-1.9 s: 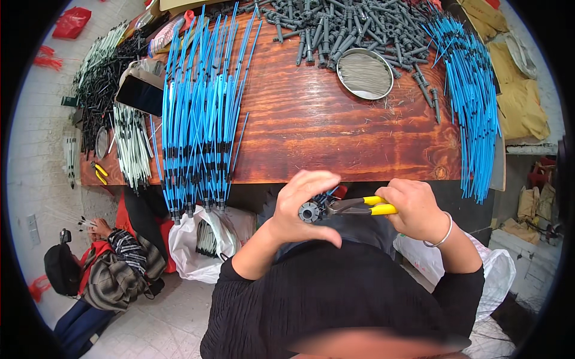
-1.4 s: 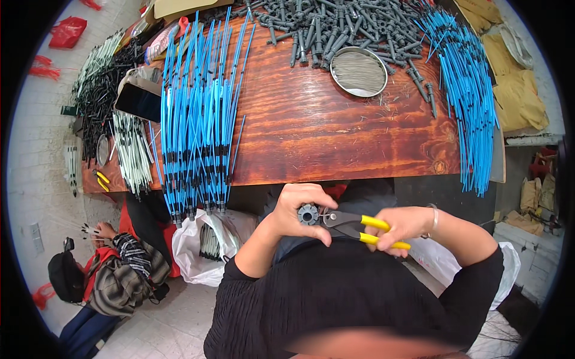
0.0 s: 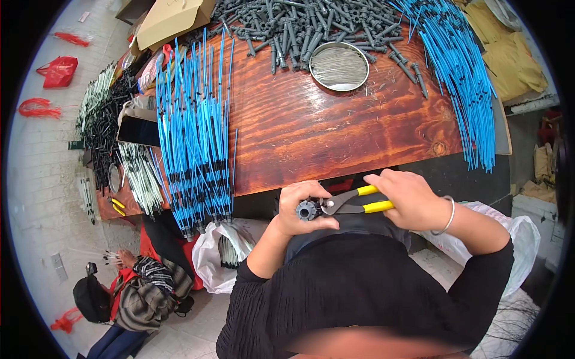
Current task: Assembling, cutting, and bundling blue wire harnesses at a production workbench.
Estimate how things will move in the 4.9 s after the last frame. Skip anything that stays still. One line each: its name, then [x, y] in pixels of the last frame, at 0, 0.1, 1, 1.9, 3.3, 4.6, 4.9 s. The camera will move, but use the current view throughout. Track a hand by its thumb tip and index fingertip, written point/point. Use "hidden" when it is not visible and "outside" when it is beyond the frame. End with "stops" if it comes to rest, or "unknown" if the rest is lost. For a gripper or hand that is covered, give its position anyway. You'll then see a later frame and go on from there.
yellow-handled cutting pliers: [359, 201] [362, 208] [359, 203] [409, 123] [416, 129] stops
blue rib bundle with grey hub: [310, 209] [312, 210] [313, 206] [259, 215] [314, 199] [313, 211] [316, 209]
left hand: [339, 229]/[329, 199] [342, 229]/[330, 200] [344, 220]/[326, 195] [163, 227]/[168, 217] [310, 219]/[304, 198] [318, 224]/[305, 195] [317, 216]/[308, 203]
right hand: [379, 220]/[372, 200] [377, 214]/[374, 196] [371, 215]/[385, 208] [412, 136]/[423, 123] [320, 219]/[323, 208] [321, 214]/[321, 203] [325, 209]/[326, 195]

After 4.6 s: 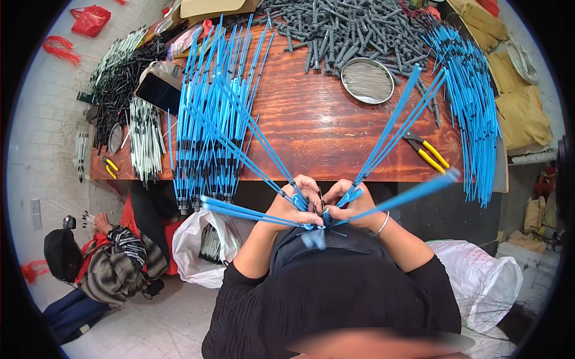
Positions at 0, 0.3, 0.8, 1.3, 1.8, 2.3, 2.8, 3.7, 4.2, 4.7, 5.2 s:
blue rib bundle with grey hub: [319, 208] [322, 207] [324, 215] [344, 186] [355, 193] [368, 172] [412, 157] [396, 175] [349, 219] [351, 222] [351, 217]
grey plastic runner tube: hidden hidden hidden hidden hidden hidden hidden [325, 138] [341, 204] [347, 210] [346, 209]
left hand: [322, 221]/[315, 190] [323, 214]/[316, 199] [325, 223]/[332, 202] [337, 204]/[330, 187] [351, 207]/[357, 199] [364, 190]/[363, 183] [315, 47]/[307, 49] [324, 136]/[323, 114] [336, 211]/[344, 196] [341, 224]/[349, 203] [338, 218]/[350, 201]
right hand: [326, 213]/[328, 203] [330, 209]/[334, 197] [346, 237]/[336, 203] [332, 211]/[336, 205] [366, 209]/[364, 202] [375, 196]/[369, 190] [397, 174]/[394, 180] [383, 184]/[378, 184] [350, 223]/[353, 211] stops

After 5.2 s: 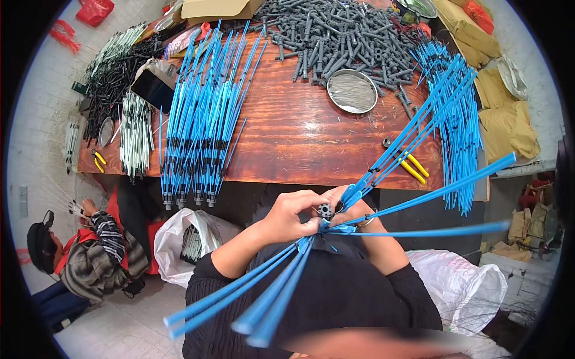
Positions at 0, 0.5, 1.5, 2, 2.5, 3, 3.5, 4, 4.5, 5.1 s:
blue rib bundle with grey hub: [330, 220] [329, 222] [318, 209] [290, 176] [289, 182] [293, 186] [298, 192] [300, 195] [301, 188] [284, 176]
grey plastic runner tube: [325, 211] [323, 214] [320, 213] [291, 193] [288, 193] [287, 198] [294, 203] [297, 206] [296, 199] [283, 198]
left hand: [317, 220]/[329, 204] [326, 228]/[330, 209] [313, 219]/[326, 160] [294, 200]/[282, 183] [288, 201]/[284, 186] [297, 207]/[288, 189] [300, 210]/[293, 193] [299, 212]/[297, 194] [296, 205]/[286, 189] [293, 199]/[284, 196]
right hand: [330, 228]/[333, 215] [327, 226]/[332, 216] [317, 225]/[308, 210] [288, 199]/[288, 190] [296, 214]/[289, 190] [303, 203]/[298, 197] [304, 207]/[305, 209] [305, 208]/[303, 205] [305, 205]/[302, 202] [319, 186]/[311, 174]

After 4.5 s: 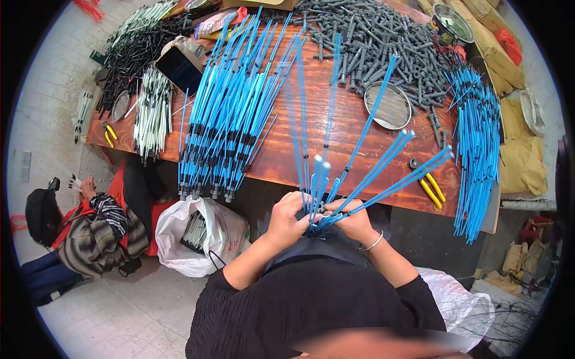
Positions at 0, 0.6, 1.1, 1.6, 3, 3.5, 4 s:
blue rib bundle with grey hub: [325, 197] [308, 181] [275, 175] [282, 174] stops
grey plastic runner tube: [318, 207] [304, 204] [286, 194] [292, 193] [290, 188] [290, 189] [293, 192]
left hand: [318, 214]/[310, 196] [313, 206]/[305, 202] [303, 197]/[297, 192] [306, 197]/[301, 193] [305, 192]/[297, 188] [306, 192]/[297, 189] [311, 195]/[301, 192]
right hand: [326, 215]/[323, 211] [346, 199]/[339, 187] [450, 94]/[533, 91] [377, 154]/[412, 123] [437, 170]/[533, 158] [439, 174]/[536, 171] [346, 201]/[344, 195]

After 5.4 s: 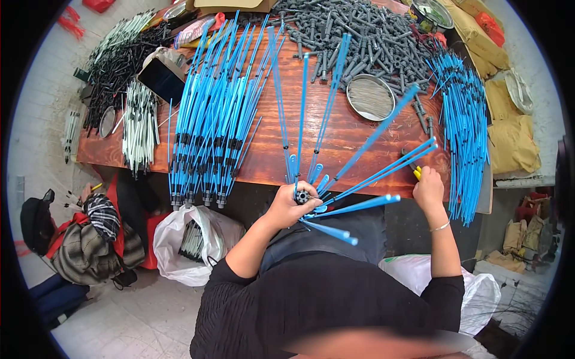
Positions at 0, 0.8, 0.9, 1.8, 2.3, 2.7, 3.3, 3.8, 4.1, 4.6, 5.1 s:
yellow-handled cutting pliers: [416, 171] [348, 212] [349, 212] [349, 218] [350, 225] [341, 199] [338, 197] [341, 194] [344, 193] [344, 195] [344, 216]
blue rib bundle with grey hub: [314, 187] [329, 196] [329, 196] [328, 192] [311, 188] [294, 183] [308, 186] [318, 182] [320, 181] [322, 181] [319, 189]
grey plastic runner tube: [302, 197] [315, 205] [316, 206] [313, 203] [298, 196] [290, 193] [299, 195] [308, 194] [309, 195] [311, 194] [306, 199]
left hand: [320, 204]/[313, 198] [337, 223]/[325, 204] [337, 223]/[324, 204] [332, 220]/[324, 206] [320, 213]/[312, 198] [313, 213]/[308, 192] [325, 212]/[313, 189] [331, 205]/[319, 187] [332, 206]/[319, 189] [333, 206]/[320, 190] [326, 217]/[317, 199]
right hand: [418, 184]/[421, 174] [356, 222]/[349, 203] [357, 222]/[353, 204] [353, 240]/[354, 229] [353, 241]/[351, 241] [349, 214]/[342, 199] [354, 205]/[344, 193] [356, 203]/[347, 191] [360, 197]/[349, 186] [359, 201]/[355, 192] [352, 231]/[348, 216]

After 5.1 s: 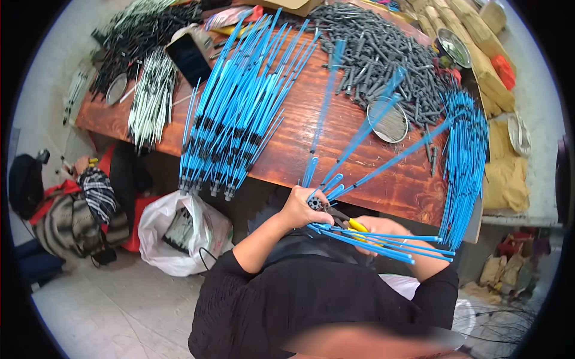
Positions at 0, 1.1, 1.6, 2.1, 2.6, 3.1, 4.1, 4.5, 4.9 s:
yellow-handled cutting pliers: [352, 224] [343, 217] [345, 217] [353, 214] [352, 213] [332, 216] [417, 196] stops
blue rib bundle with grey hub: [330, 196] [325, 197] [328, 198] [332, 197] [302, 185] [288, 187] [388, 153] [246, 122] [260, 130]
grey plastic runner tube: [315, 204] [316, 204] [318, 205] [320, 205] [298, 194] [295, 197] hidden hidden hidden
left hand: [332, 223]/[326, 205] [337, 224]/[324, 206] [339, 225]/[326, 205] [338, 211]/[328, 202] [317, 214]/[313, 197] [311, 221]/[308, 197] [368, 181]/[351, 141] [148, 202]/[145, 193] [177, 198]/[178, 188]
right hand: [354, 239]/[352, 225] [347, 228]/[347, 211] [344, 226]/[349, 213] [359, 224]/[367, 217] [349, 226]/[353, 224] [333, 229]/[339, 228] [329, 215]/[338, 188] [234, 144]/[241, 137] [251, 134]/[272, 116]

